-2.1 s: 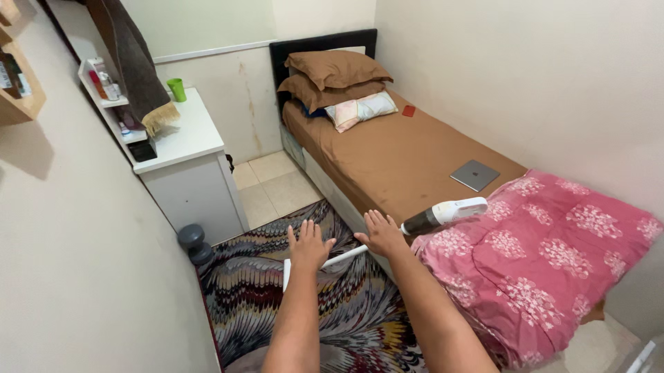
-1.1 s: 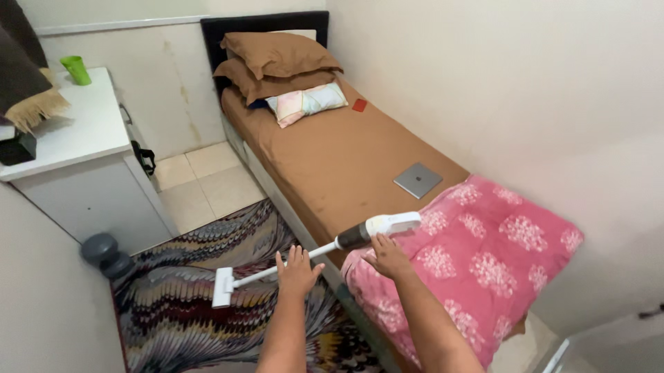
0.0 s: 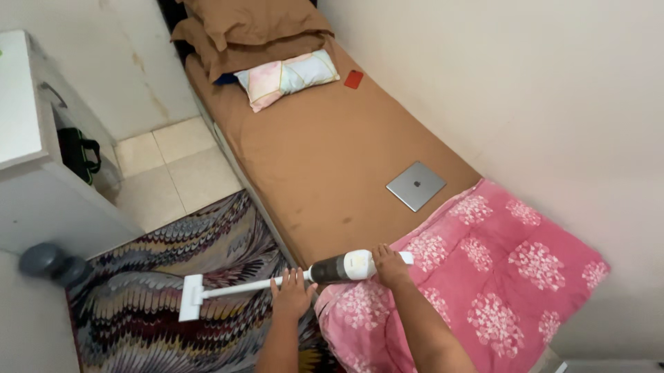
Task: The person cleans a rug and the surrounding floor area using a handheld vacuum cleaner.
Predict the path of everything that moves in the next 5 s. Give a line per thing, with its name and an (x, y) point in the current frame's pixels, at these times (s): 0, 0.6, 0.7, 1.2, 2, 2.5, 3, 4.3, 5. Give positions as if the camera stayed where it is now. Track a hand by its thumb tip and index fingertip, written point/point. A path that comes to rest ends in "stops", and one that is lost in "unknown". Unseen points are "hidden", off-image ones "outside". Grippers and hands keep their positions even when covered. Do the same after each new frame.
white stick vacuum cleaner: (329, 269) (326, 271) (323, 272) (270, 294) outside outside outside (85, 359) (83, 356)
left hand: (316, 284)/(298, 267) (314, 279)/(294, 267) (309, 279)/(289, 266) (256, 316)/(236, 298) outside outside outside outside outside
right hand: (378, 266)/(374, 247) (379, 269)/(375, 259) (376, 273)/(372, 261) (319, 296)/(324, 276) outside outside outside outside outside

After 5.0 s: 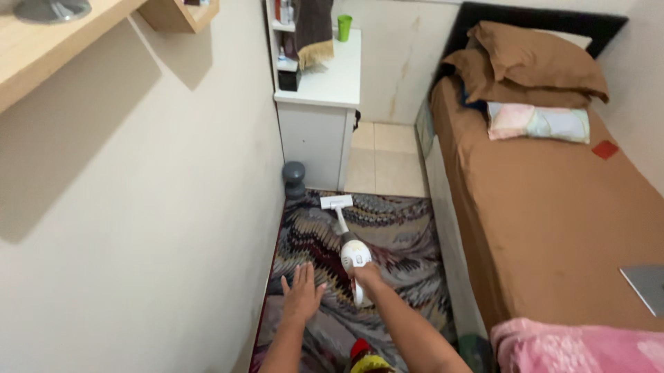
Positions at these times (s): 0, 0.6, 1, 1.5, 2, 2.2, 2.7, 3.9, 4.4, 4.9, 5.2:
white stick vacuum cleaner: (351, 241) (346, 241) (340, 239) (344, 240) (335, 239) (332, 243) (335, 243) (328, 245) (327, 250) (365, 286) (398, 322)
left hand: (324, 284)/(309, 263) (320, 285)/(305, 263) (318, 282)/(303, 262) (317, 282)/(302, 262) (314, 283)/(299, 262) (314, 284)/(299, 262) (312, 288)/(297, 267) (309, 291)/(294, 270) (305, 296)/(291, 275) (344, 331)/(334, 304) outside/(363, 343)
right hand: (350, 275)/(353, 275) (344, 273)/(346, 273) (342, 273)/(343, 274) (344, 271)/(346, 272) (336, 273)/(338, 274) (336, 279)/(338, 278) (337, 276)/(339, 276) (330, 277)/(332, 279) (332, 283)/(337, 286) (372, 324)/(375, 329) (402, 368)/(404, 371)

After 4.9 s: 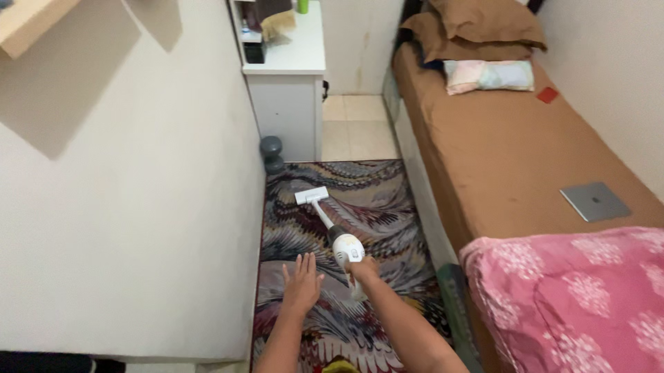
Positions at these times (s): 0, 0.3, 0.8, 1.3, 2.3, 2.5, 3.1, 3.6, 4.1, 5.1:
white stick vacuum cleaner: (338, 236) (370, 262) (374, 264) (353, 193) (398, 246) (411, 267) (410, 230) (406, 195) (413, 163) (427, 191)
left hand: (322, 274)/(311, 254) (349, 306)/(340, 282) (348, 312)/(338, 288) (332, 237)/(323, 219) (376, 291)/(372, 268) (386, 313)/(381, 289) (384, 273)/(378, 251) (379, 235)/(373, 216) (393, 198)/(384, 181) (403, 223)/(398, 203)
right hand: (347, 268)/(351, 272) (377, 299)/(378, 302) (377, 303)/(379, 302) (353, 223)/(355, 223) (401, 283)/(404, 288) (415, 309)/(416, 310) (412, 264)/(414, 267) (405, 224)/(408, 227) (415, 188)/(417, 191) (430, 223)/(432, 226)

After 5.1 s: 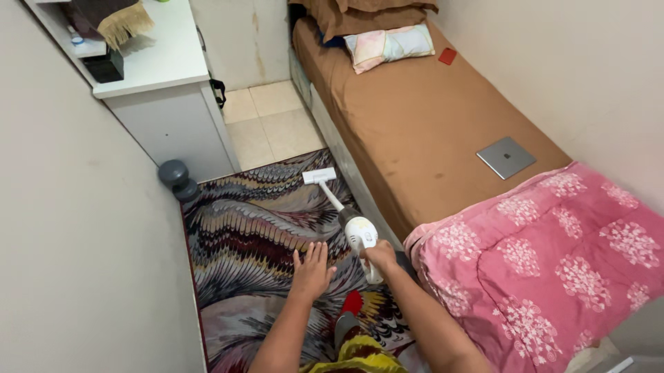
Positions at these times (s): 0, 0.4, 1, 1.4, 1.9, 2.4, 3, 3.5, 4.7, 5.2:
white stick vacuum cleaner: (351, 219) (350, 200) (351, 188) (353, 213) (350, 187) (338, 134) (318, 91) (305, 64) (288, 59) (285, 57)
left hand: (334, 267)/(323, 244) (332, 248)/(321, 225) (336, 233)/(324, 212) (334, 263)/(323, 240) (330, 235)/(319, 215) (323, 172)/(306, 155) (299, 122)/(286, 108) (283, 88)/(272, 77) (276, 88)/(264, 78) (272, 85)/(259, 75)
right hand: (362, 254)/(365, 254) (359, 228)/(368, 226) (361, 210)/(371, 210) (364, 243)/(374, 240) (359, 210)/(370, 209) (348, 155)/(358, 153) (326, 108)/(334, 108) (312, 80)/(321, 80) (297, 73)/(303, 75) (294, 71)/(300, 74)

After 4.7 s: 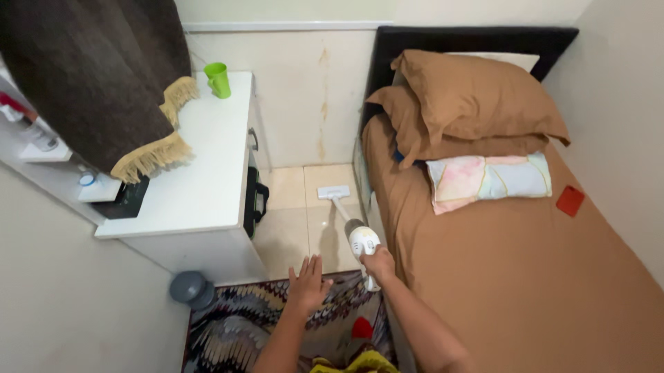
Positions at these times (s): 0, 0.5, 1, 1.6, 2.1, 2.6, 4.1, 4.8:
white stick vacuum cleaner: (356, 229) (352, 222) (345, 201) (332, 222) (332, 217) (320, 204) (304, 200) (308, 230)
left hand: (330, 279)/(318, 256) (326, 273)/(313, 250) (323, 246)/(310, 226) (317, 275)/(302, 253) (308, 267)/(294, 245) (302, 252)/(288, 233) (294, 251)/(277, 232) (296, 285)/(282, 263)
right hand: (362, 256)/(370, 253) (360, 249)/(367, 247) (350, 223)/(360, 223) (338, 250)/(347, 247) (339, 243)/(348, 240) (326, 227)/(334, 226) (309, 224)/(317, 222) (315, 260)/(325, 256)

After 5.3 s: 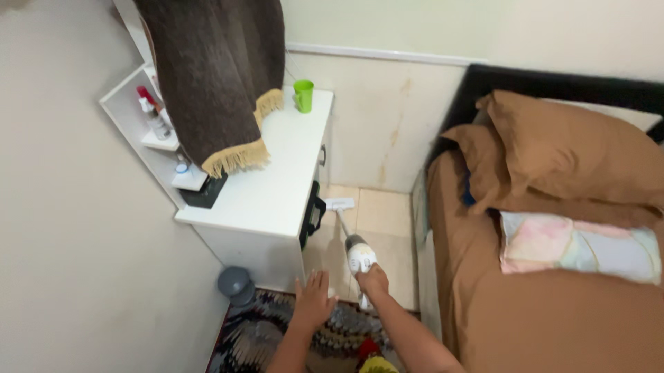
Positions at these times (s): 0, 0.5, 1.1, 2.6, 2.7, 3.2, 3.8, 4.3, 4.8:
white stick vacuum cleaner: (356, 245) (356, 234) (361, 294) (344, 315) (345, 316) (356, 343) (341, 313) (340, 311) outside
left hand: (336, 296)/(324, 271) (336, 287)/(324, 263) (338, 361)/(323, 329) outside/(319, 356) outside/(320, 357) outside outside/(318, 355) outside/(313, 345) outside
right hand: (357, 273)/(369, 270) (359, 266)/(369, 262) (366, 338)/(378, 327) (364, 355)/(372, 338) (365, 356)/(374, 342) outside/(391, 368) (368, 352)/(372, 326) (365, 341)/(374, 328) outside

